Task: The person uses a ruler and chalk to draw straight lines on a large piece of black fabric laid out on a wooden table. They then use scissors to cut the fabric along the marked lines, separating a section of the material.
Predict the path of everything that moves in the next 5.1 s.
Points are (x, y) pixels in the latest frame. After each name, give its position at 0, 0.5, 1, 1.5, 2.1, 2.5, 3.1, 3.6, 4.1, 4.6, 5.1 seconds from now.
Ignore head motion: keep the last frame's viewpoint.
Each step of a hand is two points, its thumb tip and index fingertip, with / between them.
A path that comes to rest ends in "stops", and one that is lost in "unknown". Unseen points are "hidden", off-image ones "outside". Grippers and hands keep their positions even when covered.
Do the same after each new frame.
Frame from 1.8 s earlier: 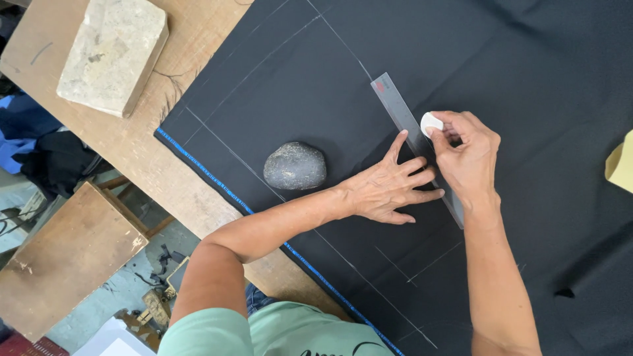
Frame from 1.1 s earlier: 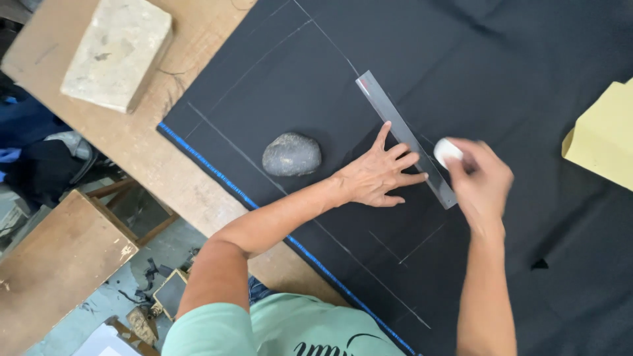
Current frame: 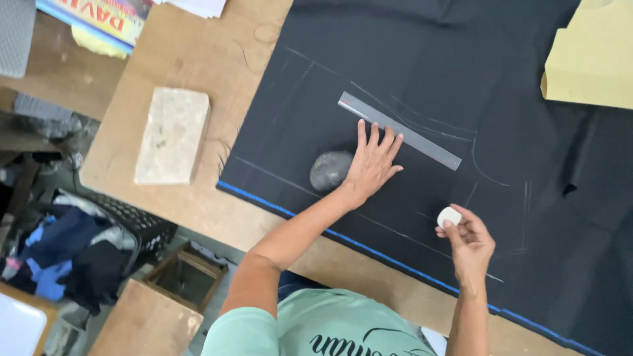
clear plastic ruler: (400, 131) (392, 109) (394, 108) (393, 107) (394, 106) (395, 103) stops
white tailor's chalk: (449, 218) (429, 118) (400, 87) stops
left hand: (402, 168)/(401, 137) (402, 152)/(400, 122) (401, 149)/(400, 120) (399, 147)/(401, 118) (399, 146)/(402, 118) (405, 146)/(403, 114) (400, 141)/(400, 108) stops
right hand: (446, 223)/(455, 206) (424, 126)/(438, 106) (399, 93)/(404, 77) (399, 92)/(401, 78) stops

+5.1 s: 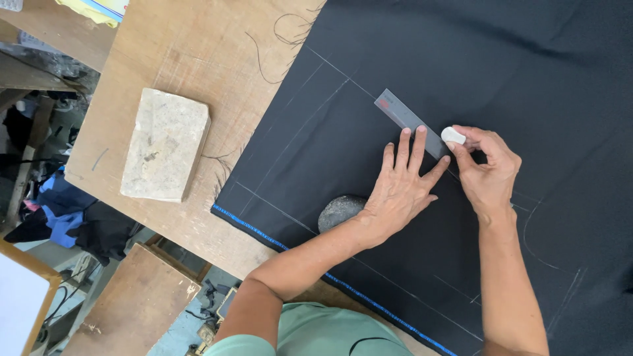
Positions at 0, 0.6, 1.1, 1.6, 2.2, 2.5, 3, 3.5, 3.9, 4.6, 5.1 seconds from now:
clear plastic ruler: (441, 151) (440, 153) (435, 143) (406, 120) (403, 117) (401, 116) (400, 115) (400, 120) (378, 103) (365, 91) (364, 90)
white tailor's chalk: (453, 136) (433, 117) (411, 99) (411, 100) (410, 99) (410, 99) (409, 99) (353, 55) stops
left hand: (434, 197)/(445, 160) (432, 200)/(443, 162) (432, 193)/(438, 150) (406, 168)/(411, 127) (406, 166)/(412, 120) (404, 169)/(411, 120) (401, 175)/(411, 120) (393, 174)/(406, 129) (378, 158)/(386, 110) (367, 148)/(379, 103) (363, 148)/(375, 104)
right hand: (450, 140)/(456, 126) (433, 124)/(432, 108) (413, 108)/(407, 90) (412, 108)/(408, 90) (414, 106)/(409, 90) (415, 105)/(409, 90) (413, 104)/(409, 90) (360, 65)/(348, 45) stops

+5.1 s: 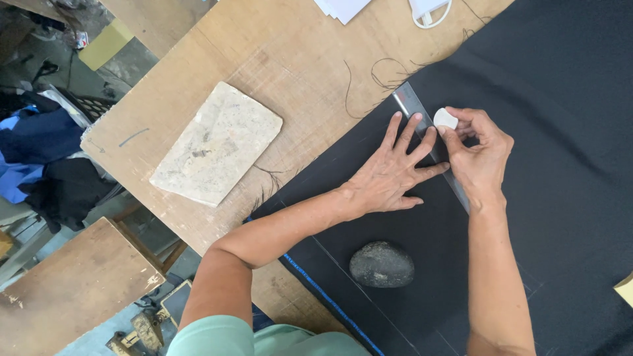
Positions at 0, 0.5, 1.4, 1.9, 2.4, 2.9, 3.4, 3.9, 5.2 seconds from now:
clear plastic ruler: (439, 151) (438, 153) (462, 268) (458, 282) outside outside outside outside outside
white tailor's chalk: (445, 120) (426, 84) (497, 342) (480, 338) outside outside outside outside outside
left hand: (420, 203)/(447, 168) (420, 206)/(447, 170) outside outside outside outside outside outside outside
right hand: (442, 127)/(447, 110) (425, 94)/(428, 73) (484, 323)/(499, 320) (464, 326)/(478, 322) outside outside outside outside outside

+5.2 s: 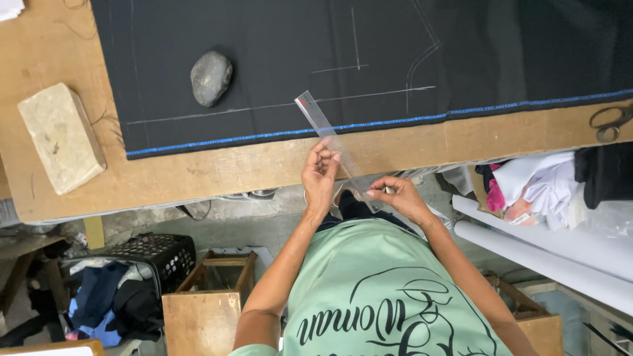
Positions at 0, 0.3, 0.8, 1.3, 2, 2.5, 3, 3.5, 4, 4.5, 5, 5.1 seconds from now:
clear plastic ruler: (337, 151) (322, 158) (308, 162) (284, 155) (156, 192) (147, 192) (144, 194) (144, 193) (139, 194) stops
white tailor's chalk: (388, 190) (377, 197) (379, 186) (367, 166) (279, 154) (223, 149) (194, 141) (174, 132) (143, 139) (136, 146) (129, 153) (130, 153)
left hand: (337, 157)/(327, 139) (317, 158)/(315, 148) (275, 156)/(268, 146) (307, 166)/(266, 162) (143, 190)/(128, 178) (132, 184)/(125, 170) (131, 185)/(124, 172) (129, 183)/(125, 171) (122, 184)/(119, 170) stops
right hand: (367, 194)/(369, 188) (356, 203)/(358, 196) (360, 196)/(362, 188) (350, 183)/(347, 174) (275, 161)/(265, 154) (219, 158)/(210, 145) (190, 149)/(180, 138) (171, 138)/(161, 127) (141, 145)/(132, 134) (135, 149)/(127, 143) (126, 155)/(116, 153) (129, 155)/(118, 155)

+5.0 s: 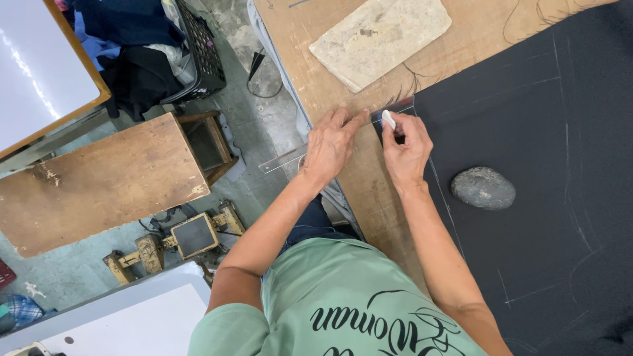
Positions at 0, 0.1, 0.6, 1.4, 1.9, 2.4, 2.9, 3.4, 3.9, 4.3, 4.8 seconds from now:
clear plastic ruler: (337, 134) (338, 134) (343, 125) (361, 57) stops
white tailor's chalk: (389, 121) (389, 122) (432, 183) (466, 127) stops
large black fabric with blue edge: (542, 193) (542, 193) (542, 193) (542, 193) (542, 193) (542, 193) (542, 193) (542, 193) (498, 283) (494, 283) (496, 279)
left hand: (351, 126)/(366, 116) (352, 126)/(366, 116) (357, 118)/(371, 111) (418, 113)/(440, 94) (447, 294)/(480, 270) (444, 317)/(474, 304) (461, 355)/outside outside outside (459, 347)/(471, 345) (455, 315)/(458, 311)
right hand: (387, 120)/(390, 114) (387, 123)/(388, 117) (430, 184)/(437, 171) (484, 202)/(500, 187) outside outside outside outside outside outside outside

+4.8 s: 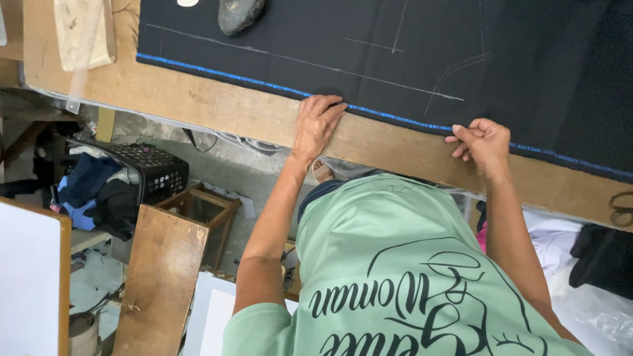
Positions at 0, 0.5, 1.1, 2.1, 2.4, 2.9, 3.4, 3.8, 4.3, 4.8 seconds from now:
black-handled scissors: (624, 209) (624, 209) (624, 209) (624, 209) outside outside outside outside outside outside
large black fabric with blue edge: (391, 54) (396, 53) (396, 55) (404, 48) (404, 48) (404, 48) (409, 48) (408, 48) (407, 46) (421, 43)
left hand: (345, 112)/(346, 106) (340, 111)/(343, 107) (344, 110)/(343, 107) (392, 131)/(404, 99) (432, 158)/(455, 120) (475, 131)/(499, 89) (479, 113)/(491, 93) (480, 90)/(489, 98) (474, 80)/(479, 82) (514, 123)/(510, 106)
right hand: (453, 127)/(463, 129) (462, 122)/(470, 126) (459, 131)/(463, 135) (594, 137)/(618, 132) outside outside (621, 196)/outside (616, 201)/(629, 202) (618, 200)/(632, 201) (613, 205)/outside

